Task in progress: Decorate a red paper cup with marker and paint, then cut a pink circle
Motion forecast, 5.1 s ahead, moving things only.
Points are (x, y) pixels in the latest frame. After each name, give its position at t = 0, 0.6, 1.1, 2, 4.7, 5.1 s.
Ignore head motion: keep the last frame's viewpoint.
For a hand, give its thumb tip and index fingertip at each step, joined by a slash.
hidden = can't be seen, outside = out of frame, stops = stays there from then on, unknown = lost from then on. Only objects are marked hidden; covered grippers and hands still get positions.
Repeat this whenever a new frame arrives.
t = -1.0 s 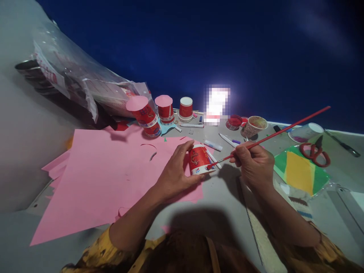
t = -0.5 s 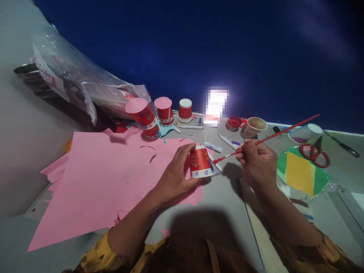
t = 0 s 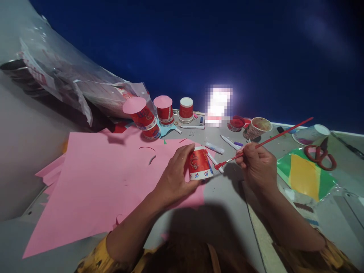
red paper cup with white rim: (200, 164) (199, 163) (199, 163) (195, 162) (196, 160) (189, 154)
long red paintbrush: (264, 143) (261, 142) (263, 142) outside (261, 85) (261, 85)
left hand: (204, 177)/(197, 146) (204, 175)/(197, 145) (202, 175)/(197, 146) (199, 169)/(193, 145) (199, 166)/(192, 144) (195, 160)/(183, 138)
right hand: (244, 143)/(241, 153) (239, 144)/(236, 155) (239, 145)/(236, 156) (276, 109)/(264, 124) (281, 168)/(249, 160) (220, 156)/(223, 160)

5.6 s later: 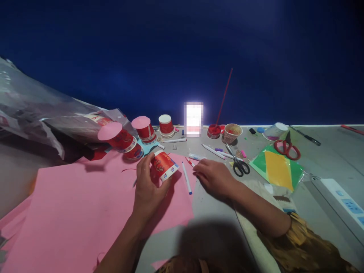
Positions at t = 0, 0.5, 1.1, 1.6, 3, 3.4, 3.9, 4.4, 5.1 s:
red paper cup with white rim: (164, 165) (164, 165) (162, 165) (161, 164) (164, 168) (172, 172) (177, 175) stops
white marker with blue end: (187, 178) (187, 178) (182, 188) (184, 192) (199, 174) (187, 193) (168, 206) stops
left hand: (172, 172)/(157, 153) (172, 172)/(153, 153) (170, 170)/(151, 153) (172, 169)/(151, 154) (169, 177)/(156, 154) (169, 187)/(169, 158) (172, 190)/(175, 161) stops
right hand: (196, 172)/(193, 172) (188, 185)/(190, 187) (190, 192)/(193, 196) (191, 195)/(194, 196) (209, 172)/(210, 170) (206, 183)/(202, 182) (194, 194)/(199, 202) (193, 195)/(199, 202) (199, 189)/(197, 195)

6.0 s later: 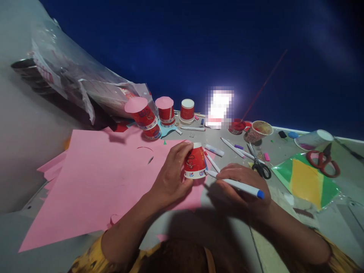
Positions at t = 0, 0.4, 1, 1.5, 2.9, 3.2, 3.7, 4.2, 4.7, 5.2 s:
red paper cup with white rim: (195, 162) (195, 162) (195, 161) (192, 158) (198, 163) (200, 164) stops
white marker with blue end: (235, 184) (233, 184) (238, 184) (236, 171) (266, 176) (255, 190) (250, 188) (254, 187) (255, 186) (255, 185)
left hand: (186, 175)/(197, 146) (188, 174)/(197, 145) (186, 174)/(195, 145) (195, 170)/(190, 142) (192, 180)/(194, 146) (192, 182)/(195, 146) (192, 183)/(197, 148) stops
right hand: (221, 177)/(216, 182) (218, 179)/(214, 183) (223, 177)/(217, 181) (226, 169)/(217, 164) (254, 177)/(236, 166) (234, 190)/(231, 189) (231, 188)/(230, 191) (233, 188)/(232, 190) (233, 186)/(232, 189) (233, 183)/(232, 187)

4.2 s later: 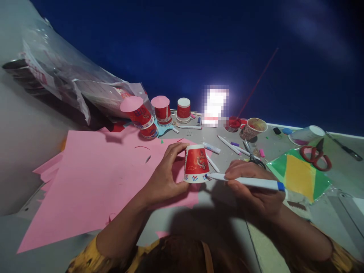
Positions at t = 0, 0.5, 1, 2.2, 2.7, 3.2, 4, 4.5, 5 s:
white marker with blue end: (246, 181) (247, 180) (247, 179) (246, 179) (245, 178) (251, 177) (237, 185) (239, 183) (234, 185)
left hand: (188, 181)/(193, 146) (190, 181)/(193, 146) (189, 181)/(193, 146) (190, 180)/(191, 145) (190, 181)/(191, 145) (189, 179)/(191, 145) (192, 184)/(196, 150) (192, 184)/(195, 150) (194, 187)/(197, 152)
right hand: (227, 182)/(225, 185) (227, 180)/(225, 183) (227, 178)/(226, 182) (228, 179)/(227, 185) (228, 177)/(226, 184) (232, 176)/(232, 181) (220, 184)/(220, 190) (222, 183)/(220, 187) (218, 185)/(216, 190)

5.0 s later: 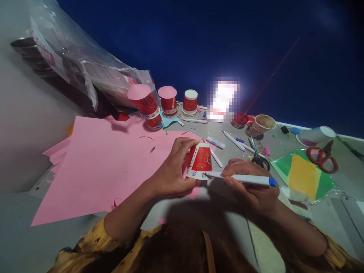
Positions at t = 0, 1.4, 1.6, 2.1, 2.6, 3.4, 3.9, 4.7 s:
left hand: (197, 178)/(203, 145) (200, 181)/(204, 146) (201, 181)/(205, 146) (201, 180)/(204, 146) (198, 179)/(204, 146) (195, 180)/(204, 145) (196, 178)/(205, 145) (204, 184)/(205, 146)

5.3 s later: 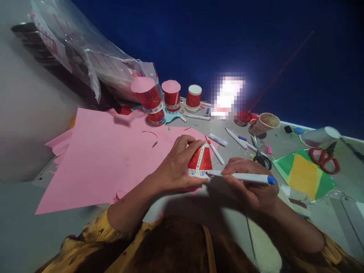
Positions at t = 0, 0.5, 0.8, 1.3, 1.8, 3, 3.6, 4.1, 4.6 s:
red paper cup with white rim: (200, 160) (201, 161) (201, 163) (201, 163) (201, 164) (201, 165) (201, 160) (210, 154) (201, 148)
white marker with blue end: (240, 177) (242, 175) (238, 176) (236, 176) (234, 176) (237, 174) (220, 152) (229, 148) (253, 152)
left hand: (206, 181)/(209, 143) (206, 180)/(209, 144) (207, 182)/(209, 146) (208, 181)/(211, 146) (207, 182)/(211, 147) (204, 181)/(212, 148) (207, 180)/(211, 140) (204, 179)/(204, 133) (194, 165)/(198, 131)
right hand: (225, 175)/(223, 182) (225, 174)/(224, 181) (222, 175)/(220, 180) (221, 174)/(219, 180) (219, 176)/(217, 181) (222, 174)/(219, 179) (207, 185)/(209, 145) (217, 180)/(220, 139) (235, 159)/(239, 141)

